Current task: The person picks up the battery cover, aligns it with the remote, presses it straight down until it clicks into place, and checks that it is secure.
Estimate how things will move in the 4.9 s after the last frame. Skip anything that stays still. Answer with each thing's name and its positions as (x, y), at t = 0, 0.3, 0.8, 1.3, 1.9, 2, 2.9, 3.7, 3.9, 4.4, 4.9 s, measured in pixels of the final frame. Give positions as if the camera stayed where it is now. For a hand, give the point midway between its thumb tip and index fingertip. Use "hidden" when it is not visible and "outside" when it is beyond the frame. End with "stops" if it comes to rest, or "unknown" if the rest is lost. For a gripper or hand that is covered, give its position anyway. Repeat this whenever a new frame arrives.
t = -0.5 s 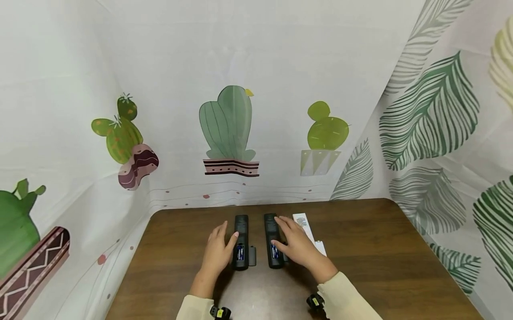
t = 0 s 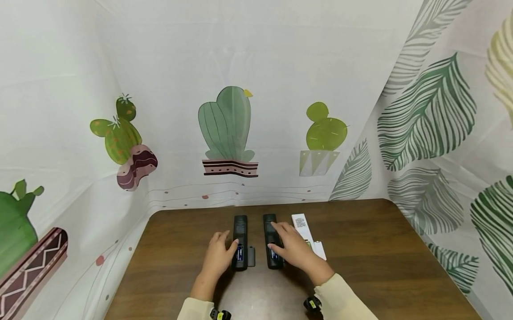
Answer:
left hand: (235, 237) (234, 239) (234, 241) (235, 242) (237, 245) (238, 245) (239, 247) (241, 250) (241, 251) stops
right hand: (272, 235) (270, 237) (268, 240) (264, 244) (258, 247) (257, 248) (253, 254) stops

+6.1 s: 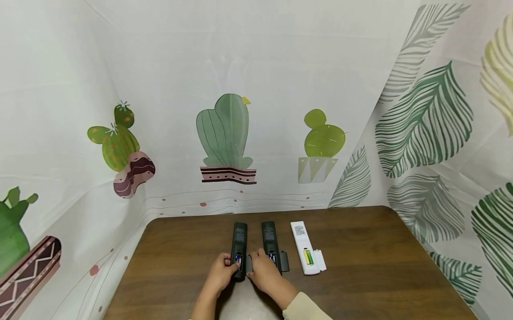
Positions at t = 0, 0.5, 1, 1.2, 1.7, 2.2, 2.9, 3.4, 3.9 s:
black remote control: (239, 251) (239, 251) (240, 251) (241, 251) (237, 249) (239, 247) (244, 246) (245, 244) (248, 244)
black battery cover: (249, 264) (248, 264) (248, 262) (246, 262) (248, 261) (253, 258) (259, 254) (265, 251) (267, 249)
left hand: (237, 262) (237, 262) (237, 260) (236, 260) (235, 258) (238, 256) (242, 256) (245, 255) (247, 255)
right hand: (251, 267) (250, 266) (249, 264) (247, 262) (249, 260) (254, 256) (260, 250) (267, 248) (269, 246)

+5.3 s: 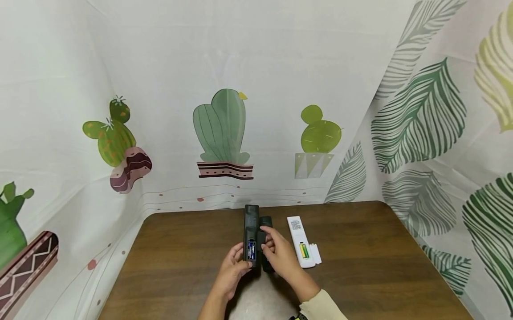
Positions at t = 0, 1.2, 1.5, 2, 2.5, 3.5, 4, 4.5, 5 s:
black battery cover: (261, 240) (255, 246) (253, 249) stops
right hand: (264, 238) (256, 244) (255, 247) (254, 247) (255, 248) (256, 248) (262, 239) (262, 236) (263, 235)

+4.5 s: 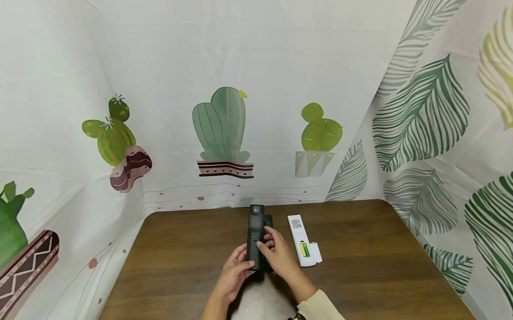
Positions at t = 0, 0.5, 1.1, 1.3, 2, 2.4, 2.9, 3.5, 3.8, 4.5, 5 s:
left hand: (253, 255) (255, 256) (255, 256) (255, 256) (254, 257) (255, 257) (254, 257) (253, 256) (252, 256) (247, 253) (243, 252)
right hand: (263, 235) (264, 233) (264, 234) (263, 235) (263, 236) (263, 236) (261, 235) (262, 235) (262, 236) (258, 239) (254, 243)

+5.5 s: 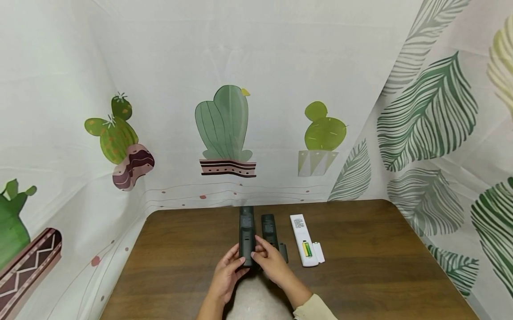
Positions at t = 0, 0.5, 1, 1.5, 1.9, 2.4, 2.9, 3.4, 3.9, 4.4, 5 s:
black remote control: (247, 236) (245, 237) (243, 240) (241, 242) stops
left hand: (244, 251) (243, 253) (241, 255) (239, 256) (238, 256) stops
right hand: (256, 246) (253, 248) (251, 249) (249, 252) (247, 253) (247, 253) (247, 252) (246, 253) stops

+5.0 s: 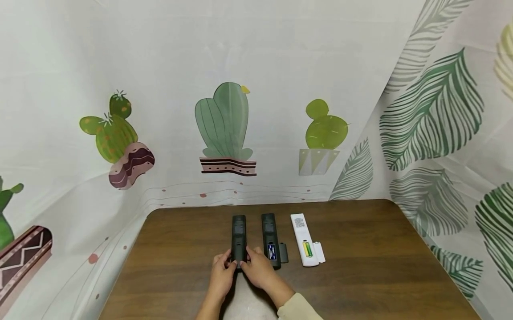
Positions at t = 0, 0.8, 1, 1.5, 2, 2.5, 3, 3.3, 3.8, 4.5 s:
left hand: (235, 257) (234, 256) (232, 256) (231, 253) (237, 250) (241, 250) (245, 251) (250, 251) (256, 253) (259, 254)
right hand: (246, 256) (245, 257) (246, 257) (247, 255) (251, 249) (258, 246) (266, 243) (272, 242) (278, 242) (283, 246)

